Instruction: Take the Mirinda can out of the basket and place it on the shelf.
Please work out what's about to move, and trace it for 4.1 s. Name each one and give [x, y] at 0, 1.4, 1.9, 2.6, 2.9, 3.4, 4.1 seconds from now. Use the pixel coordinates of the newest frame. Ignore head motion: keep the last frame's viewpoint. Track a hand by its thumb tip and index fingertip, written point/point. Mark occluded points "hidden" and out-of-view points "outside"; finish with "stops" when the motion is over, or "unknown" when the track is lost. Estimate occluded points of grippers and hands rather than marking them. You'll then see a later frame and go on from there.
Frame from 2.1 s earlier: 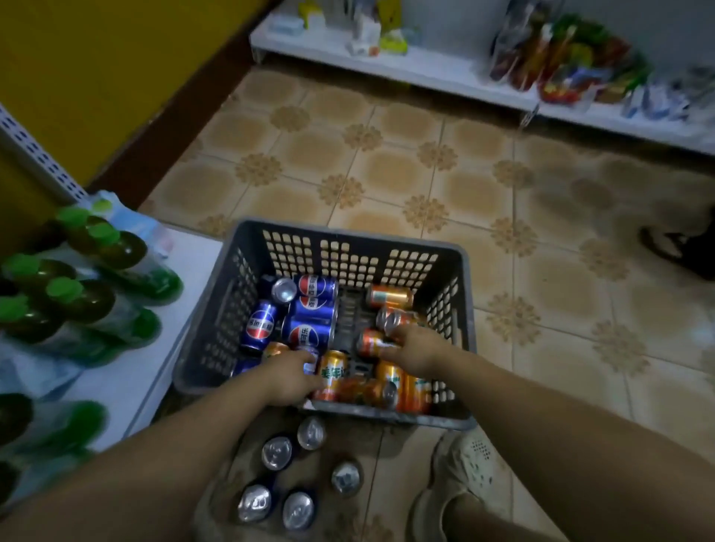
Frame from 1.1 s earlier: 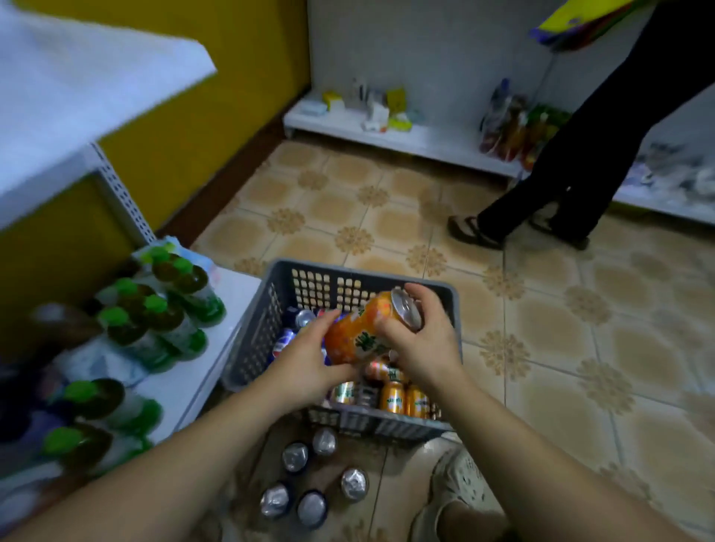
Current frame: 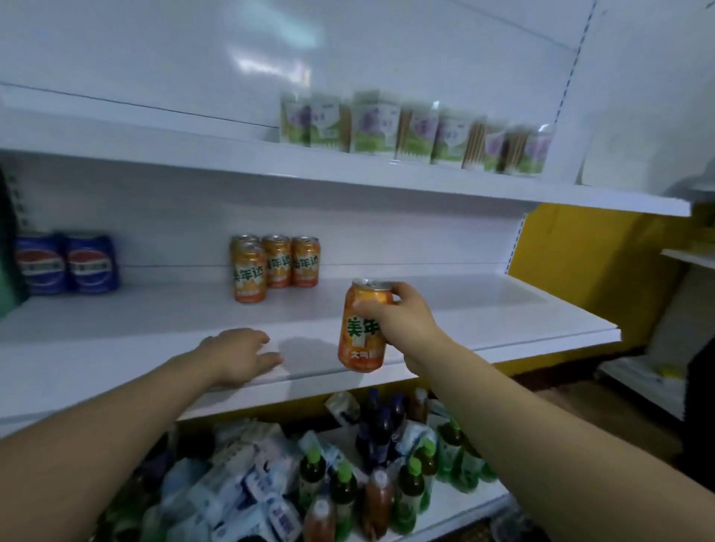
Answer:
orange Mirinda can: [364, 325] [284, 270] stops
left hand: [286, 349]/[267, 332] [261, 347]/[239, 324] [353, 340]/[341, 311] outside outside outside outside
right hand: [354, 304]/[375, 285] [272, 265]/[295, 247] [405, 300]/[426, 280] outside outside outside outside

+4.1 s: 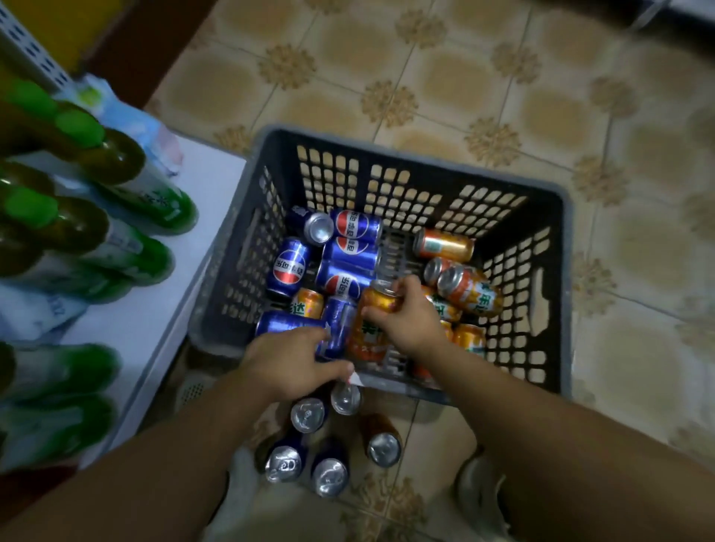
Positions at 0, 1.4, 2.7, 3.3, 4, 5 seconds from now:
orange Mirinda can: [470, 291] [470, 291] [470, 291] [470, 291] [470, 291] [452, 284]

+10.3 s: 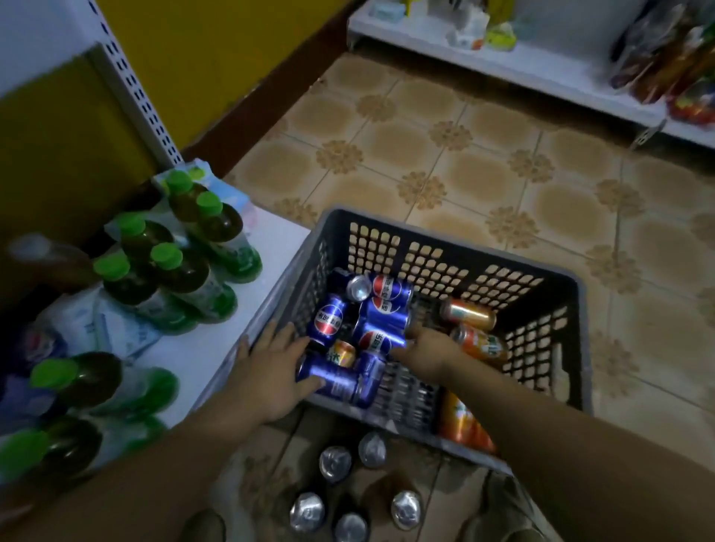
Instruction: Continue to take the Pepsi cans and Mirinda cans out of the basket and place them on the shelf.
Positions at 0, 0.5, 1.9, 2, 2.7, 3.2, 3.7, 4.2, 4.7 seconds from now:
left hand: [329, 372]/[307, 323] [315, 378]/[305, 355] unknown
right hand: [388, 348]/[401, 337] [330, 391]/[342, 370] unknown

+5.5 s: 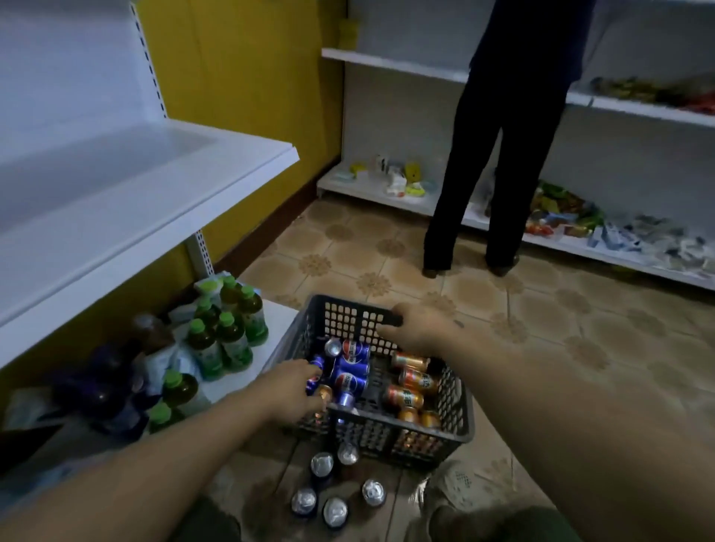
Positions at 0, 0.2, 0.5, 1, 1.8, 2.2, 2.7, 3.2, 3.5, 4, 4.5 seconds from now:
blue Pepsi can: [350, 382] [350, 382] [350, 382] [342, 376] [296, 273] [44, 267] hidden hidden hidden hidden hidden
left hand: [331, 399]/[323, 366] [315, 386]/[305, 361] [309, 376]/[298, 350] [306, 383]/[298, 370] [304, 315]/[285, 280] [107, 343]/[66, 276] unknown
right hand: [377, 327]/[389, 317] [357, 337]/[370, 328] [339, 363]/[352, 357] [335, 387]/[349, 367] [284, 273]/[303, 247] outside/[66, 183] unknown

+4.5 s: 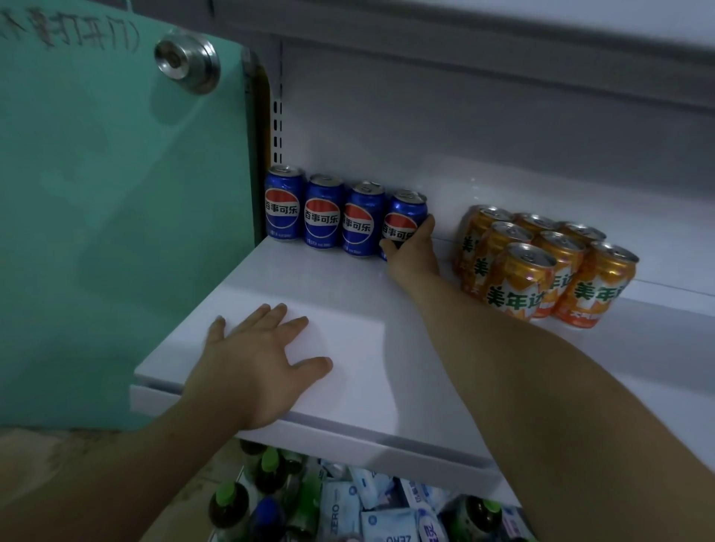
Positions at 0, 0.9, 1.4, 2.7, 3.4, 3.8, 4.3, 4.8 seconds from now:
blue Pepsi can: hidden hidden hidden outside outside hidden outside [440, 355]
left hand: [328, 350]/[305, 304] outside unknown
right hand: [381, 240]/[427, 214] outside unknown

